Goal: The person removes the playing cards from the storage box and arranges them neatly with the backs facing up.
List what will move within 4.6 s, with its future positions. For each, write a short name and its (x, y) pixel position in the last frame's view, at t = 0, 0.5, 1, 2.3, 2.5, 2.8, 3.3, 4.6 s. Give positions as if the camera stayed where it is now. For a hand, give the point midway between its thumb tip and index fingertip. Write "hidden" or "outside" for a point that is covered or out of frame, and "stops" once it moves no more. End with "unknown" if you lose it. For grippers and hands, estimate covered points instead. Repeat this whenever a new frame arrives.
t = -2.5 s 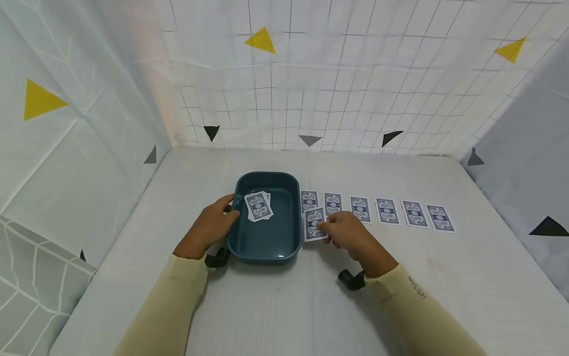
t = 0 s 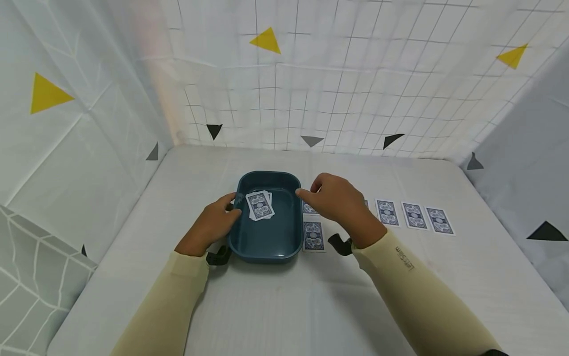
blue-backed playing card: (260, 205) (260, 205) (260, 205) (259, 204) (260, 199) (258, 195) (259, 189) (324, 198)
right hand: (313, 194) (284, 189) (270, 194) (270, 209) (270, 207) (267, 204) (267, 195) (329, 204)

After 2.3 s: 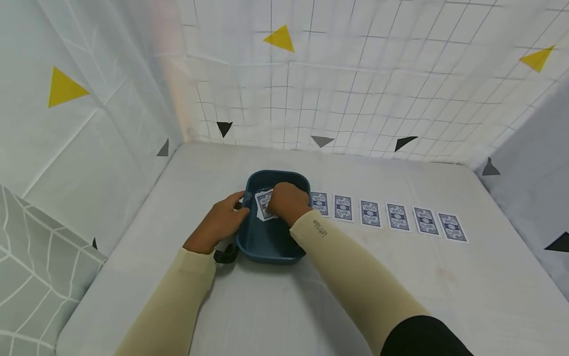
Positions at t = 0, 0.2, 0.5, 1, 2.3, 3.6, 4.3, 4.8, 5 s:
blue-backed playing card: (268, 204) (269, 199) (267, 194) (269, 188) (334, 201) (348, 238) stops
right hand: (279, 209) (278, 207) (275, 204) (277, 195) (340, 206) (357, 246) (361, 254) (364, 249) (364, 238)

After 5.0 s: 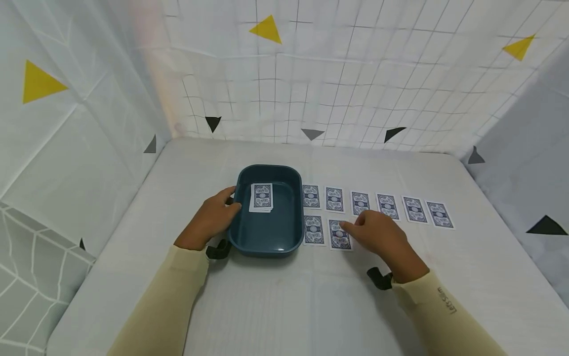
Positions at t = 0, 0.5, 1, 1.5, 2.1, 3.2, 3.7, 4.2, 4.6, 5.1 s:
blue-backed playing card: (262, 196) (262, 196) (262, 196) (262, 196) (262, 196) (262, 194) (261, 195) (259, 191) (260, 183) (273, 177)
right hand: (355, 229) (335, 200) (305, 187) (277, 182) (269, 188) (271, 203) (272, 204) (271, 197) (271, 190) (285, 186)

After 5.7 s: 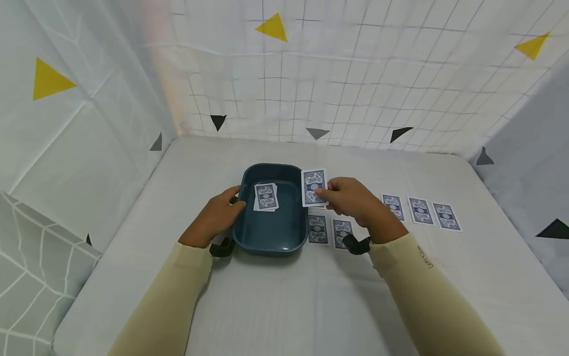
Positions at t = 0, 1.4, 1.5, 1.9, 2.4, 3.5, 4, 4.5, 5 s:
blue-backed playing card: (314, 187) (376, 227) (377, 230) (374, 236) (373, 239) hidden (375, 240) stops
right hand: (328, 198) (389, 239) (389, 242) (387, 246) (387, 248) (328, 189) (288, 179) (274, 188) (277, 198)

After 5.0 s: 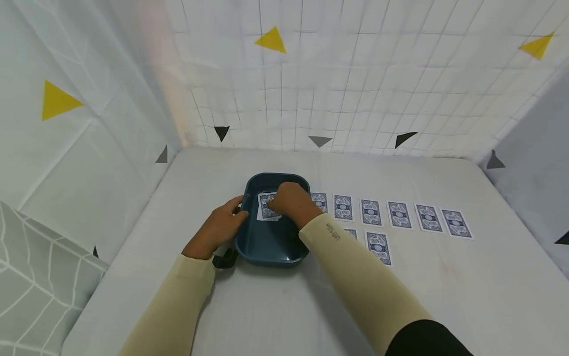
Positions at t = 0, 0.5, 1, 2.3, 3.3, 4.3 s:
blue-backed playing card: (269, 206) (269, 205) (270, 206) (266, 192) (357, 206) (408, 244)
right hand: (279, 206) (282, 212) (278, 213) (280, 199) (371, 213) (422, 252)

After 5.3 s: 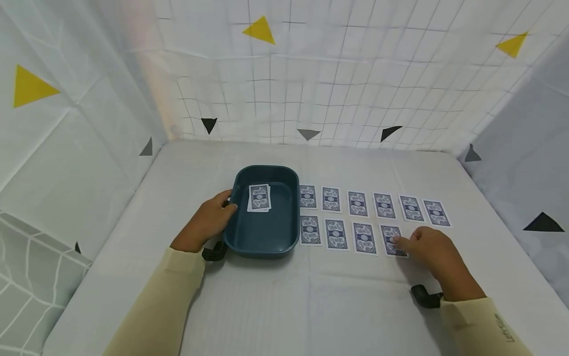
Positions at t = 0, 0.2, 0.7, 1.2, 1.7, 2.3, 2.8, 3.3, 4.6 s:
right hand: (410, 246) (413, 239) (384, 195) (338, 186) (298, 181) (266, 188) (270, 202) (271, 206) (271, 201)

